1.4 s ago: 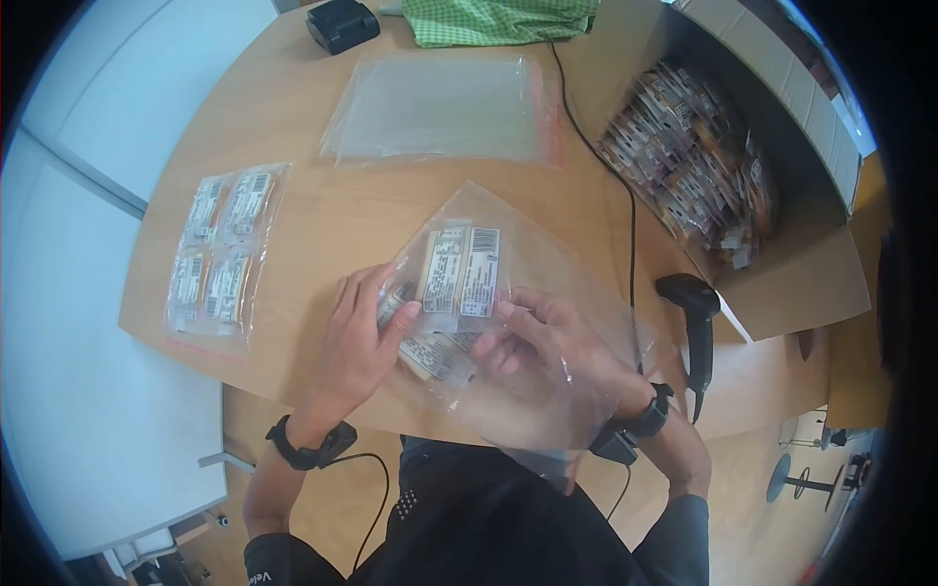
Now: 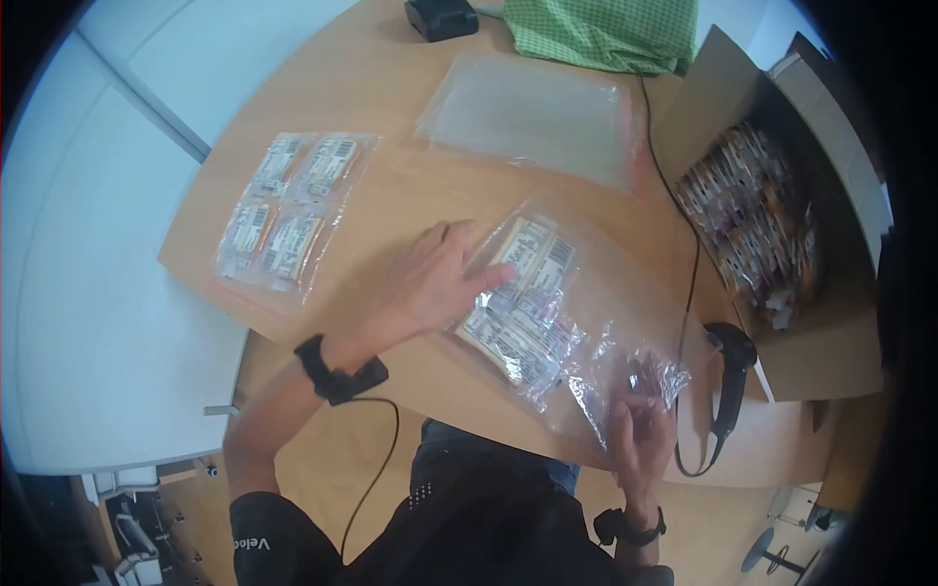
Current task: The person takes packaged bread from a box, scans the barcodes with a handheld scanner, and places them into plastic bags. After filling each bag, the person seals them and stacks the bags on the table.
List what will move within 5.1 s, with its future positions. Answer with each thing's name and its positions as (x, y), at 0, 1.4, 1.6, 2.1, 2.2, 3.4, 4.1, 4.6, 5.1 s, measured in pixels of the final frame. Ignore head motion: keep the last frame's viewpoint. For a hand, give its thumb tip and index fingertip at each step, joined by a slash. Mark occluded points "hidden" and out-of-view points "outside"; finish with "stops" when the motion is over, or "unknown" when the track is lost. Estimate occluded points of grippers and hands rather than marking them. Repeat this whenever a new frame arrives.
clear plastic bag with red seal strip: (564, 330) (594, 359) (592, 357) (590, 353) (591, 355) (576, 333) (579, 341) stops
packaged bread slice: (510, 349) (534, 390) (525, 383) (532, 369) (533, 370) (533, 362) stops
packaged bread slice: (531, 264) (540, 310) (531, 300) (599, 330) (594, 322) (539, 278) stops
packaged bread slice: hidden hidden hidden hidden (534, 354) (754, 238) (669, 298) (591, 343) (609, 342)
black handheld barcode scanner: (734, 366) (734, 366) (734, 366) (734, 366) (734, 366) (734, 366) (734, 366) (734, 366) (718, 401)
left hand: (503, 270)/(463, 225) (506, 374)/(502, 295) (507, 375)/(501, 298) (502, 372)/(503, 303) (503, 372)/(501, 299) (532, 371)/(540, 288) (578, 277)/(641, 321) (599, 346)/(605, 305) (616, 342)/(620, 296)
right hand: (623, 409)/(622, 402) (588, 394)/(596, 360) (551, 333)/(588, 284) (637, 309)/(639, 295) (635, 314)/(638, 298) (615, 367)/(604, 337) (693, 434)/(696, 406) (749, 382)/(773, 360) (694, 425)/(743, 358)

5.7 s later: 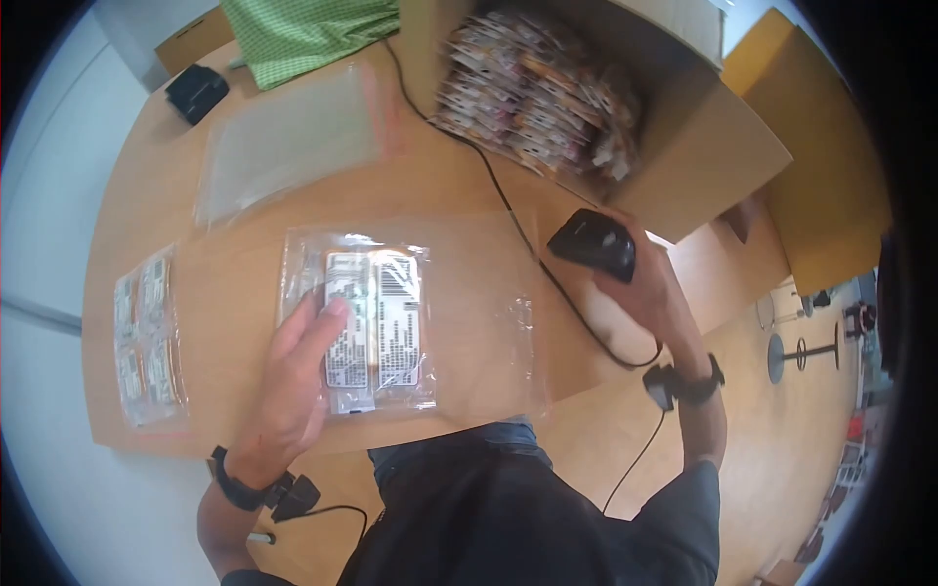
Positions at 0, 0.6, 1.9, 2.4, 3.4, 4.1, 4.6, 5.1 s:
packaged bread slice: (372, 322) (572, 309) (481, 365) (471, 366) stops
packaged bread slice: hidden hidden hidden (531, 208) (454, 285) (439, 307) (550, 338) (624, 255)
black handheld barcode scanner: (598, 252) (627, 238) (627, 238) (627, 238) (548, 310) (617, 246) stops
left hand: (348, 309)/(365, 282) (529, 381)/(490, 299) (479, 397)/(454, 317) (480, 363)/(475, 298) (438, 308)/(442, 287) (423, 315)/(431, 281) (479, 355)/(471, 347) (468, 290)/(458, 263)
right hand: (593, 274)/(603, 214) (637, 309)/(629, 289) (585, 136)/(598, 119) (579, 299)/(568, 267) (550, 347)/(549, 249) (608, 253)/(622, 215) (596, 323)/(588, 302) (674, 274)/(664, 258)

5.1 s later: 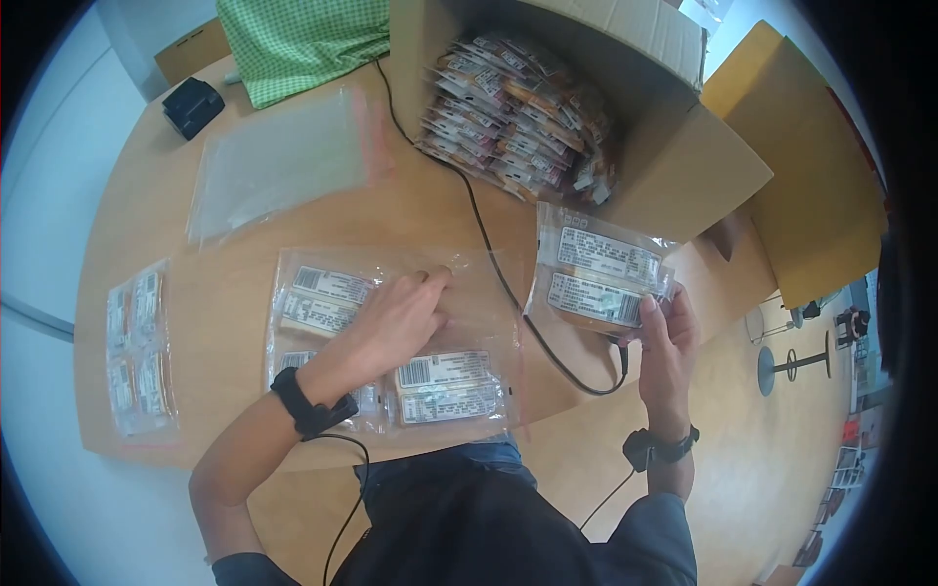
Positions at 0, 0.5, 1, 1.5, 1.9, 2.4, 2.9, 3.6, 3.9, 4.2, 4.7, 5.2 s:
clear plastic bag with red seal strip: (399, 349) (397, 346) (394, 344) (394, 344) (383, 342) (381, 347) (388, 340) stops
packaged bread slice: (601, 278) (570, 280) (561, 305) (489, 303) (421, 311) (377, 323) (378, 320) stops
left hand: (448, 313)/(439, 288) (434, 299)/(425, 294) (426, 293)/(417, 289) (438, 292)/(430, 284) (406, 303)/(402, 295) (280, 364)/(255, 334) (283, 364)/(251, 328) (354, 389)/(324, 324) (370, 383)/(350, 323) (371, 385)/(361, 334) (363, 391)/(335, 335) (368, 385)/(335, 330)
right hand: (650, 297)/(640, 281) (620, 297)/(615, 279) (610, 309)/(606, 289) (535, 296)/(528, 278) (490, 300)/(478, 281) (466, 329)/(455, 294) (503, 350)/(515, 298) (494, 346)/(508, 290) (496, 359)/(505, 307) (479, 343)/(480, 305) (476, 328)/(474, 294) (473, 316)/(470, 300)

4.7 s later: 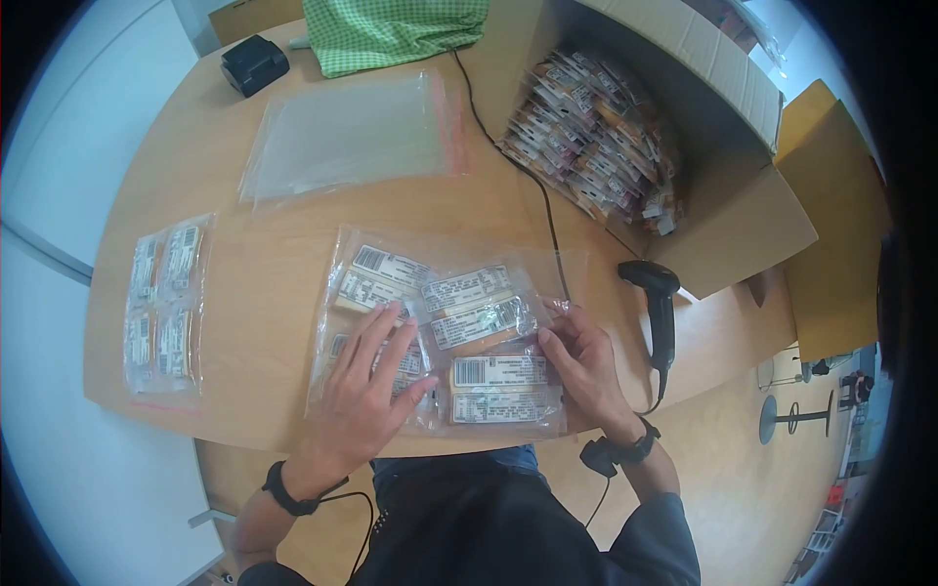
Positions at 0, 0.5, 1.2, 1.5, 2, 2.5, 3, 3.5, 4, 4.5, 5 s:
clear plastic bag with red seal strip: (447, 334) (450, 333) (448, 335) (447, 334) (450, 331) (458, 337) (443, 337) (455, 339) (435, 345) (448, 346) (429, 345)
packaged bread slice: (375, 369) (375, 369) (375, 369) (375, 369) (375, 369) (375, 369) (362, 380) (392, 378) (374, 382) (372, 365) (345, 304)
packaged bread slice: (381, 281) (381, 281) (381, 281) (381, 281) (381, 281) (381, 281) (381, 288) (392, 294) (383, 287) (403, 282) (413, 250)
packaged bread slice: (498, 390) (498, 390) (498, 390) (498, 390) (498, 390) (498, 390) (503, 382) (502, 386) (491, 397) (490, 408) (428, 413)
packaged bread slice: (476, 308) (476, 308) (476, 308) (476, 308) (476, 308) (476, 308) (475, 314) (483, 311) (473, 326) (496, 330) (470, 330)
left hand: (427, 384)/(409, 323) (430, 379)/(409, 318) (427, 372)/(411, 312) (437, 368)/(425, 315) (434, 361)/(420, 309) (414, 370)/(397, 321) (465, 401)/(430, 328) (400, 353)/(379, 273) (428, 386)/(405, 316) (455, 391)/(452, 322) (443, 376)/(440, 292)
right hand: (543, 336)/(542, 302) (546, 324)/(540, 308) (556, 346)/(535, 340) (535, 365)/(510, 356) (576, 360)/(559, 335) (546, 455)/(519, 435) outside (486, 429)/(467, 353) (509, 398)/(540, 319) (549, 382)/(564, 327) (537, 411)/(533, 391)

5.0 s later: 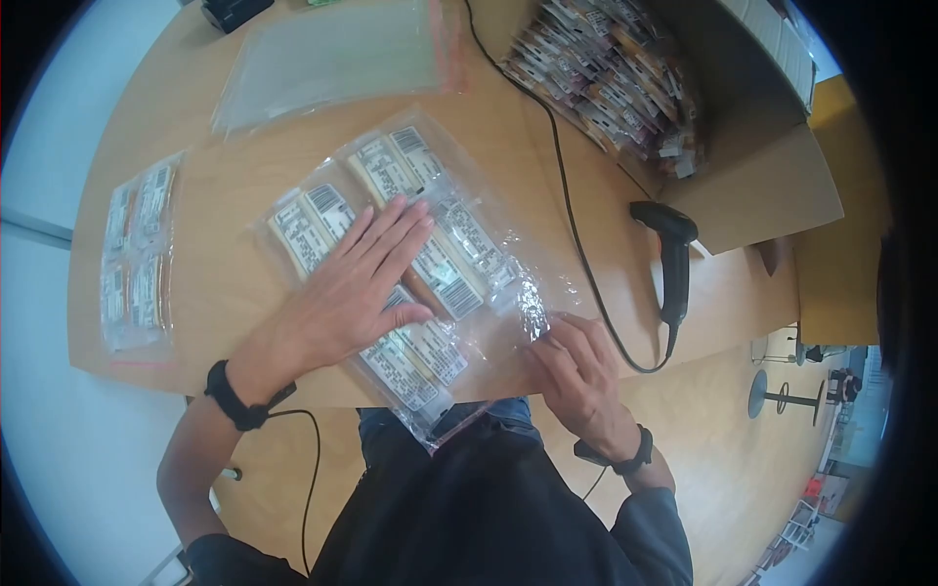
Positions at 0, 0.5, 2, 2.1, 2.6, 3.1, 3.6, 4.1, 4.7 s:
clear plastic bag with red seal strip: (413, 278) (417, 275) (396, 284) (388, 288) (377, 310) (122, 232) (142, 258) (148, 254) (133, 255)
packaged bread slice: (315, 231) (328, 213) (343, 204) (342, 207) (358, 213) (93, 148) (122, 207) stops
packaged bread slice: (396, 167) (418, 169) (445, 204) (446, 208) (444, 261) (170, 141) (166, 191) (170, 188) (153, 191)
packaged bread slice: (410, 359) (403, 351) (336, 338) (330, 340) (307, 333) (64, 290) (99, 294) (110, 291) (105, 287)
packaged bread slice: (462, 261) (486, 260) (455, 328) (445, 335) (410, 385) (140, 291) (149, 281) (156, 279) (141, 281)
left hand: (428, 315)/(426, 216) (407, 303)/(393, 217) (277, 404)/(275, 384) (313, 419)/(329, 390) (286, 394)/(308, 383) (68, 334)/(83, 323) (101, 326)/(106, 331) (109, 333)/(92, 341) (115, 334)/(92, 310)
right hand: (535, 360)/(533, 337) (474, 378)/(451, 300) (499, 375)/(510, 339) (487, 383)/(497, 349) (481, 227)/(486, 194) (138, 107)/(147, 95) (169, 158)/(168, 153) (174, 133)/(175, 99) (363, 50)/(334, 11)

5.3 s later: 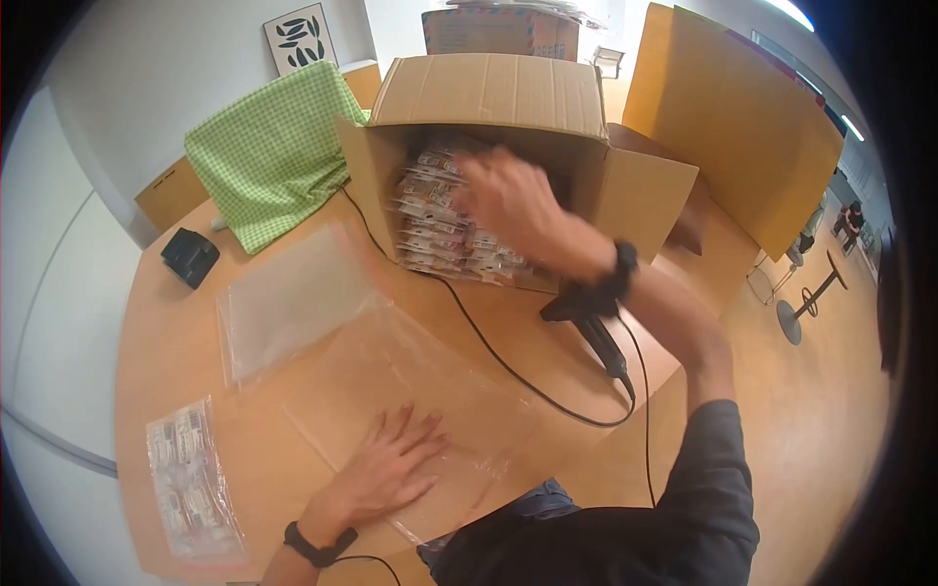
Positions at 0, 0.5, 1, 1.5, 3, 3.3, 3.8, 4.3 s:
black handheld barcode scanner: (589, 325) (589, 325) (589, 325) (589, 325) (560, 337) (575, 326) (570, 332) (570, 332)
packaged bread slice: hidden (470, 153) (456, 383) (460, 432) (412, 398) (407, 407) (534, 372) (528, 394)
left hand: (435, 482)/(445, 440) (439, 427)/(434, 389) (450, 398)/(460, 381) (400, 436)/(456, 403) (362, 403)/(392, 385) (364, 419)/(396, 399) (438, 489)/(423, 443) (433, 473)/(425, 465)
right hand: (466, 190)/(472, 177) (502, 149)/(494, 152) (503, 414)/(490, 392) (520, 452)/(507, 444) (564, 366)/(571, 307) (563, 362)/(585, 298) (547, 395)/(536, 379) (551, 417)/(537, 388)

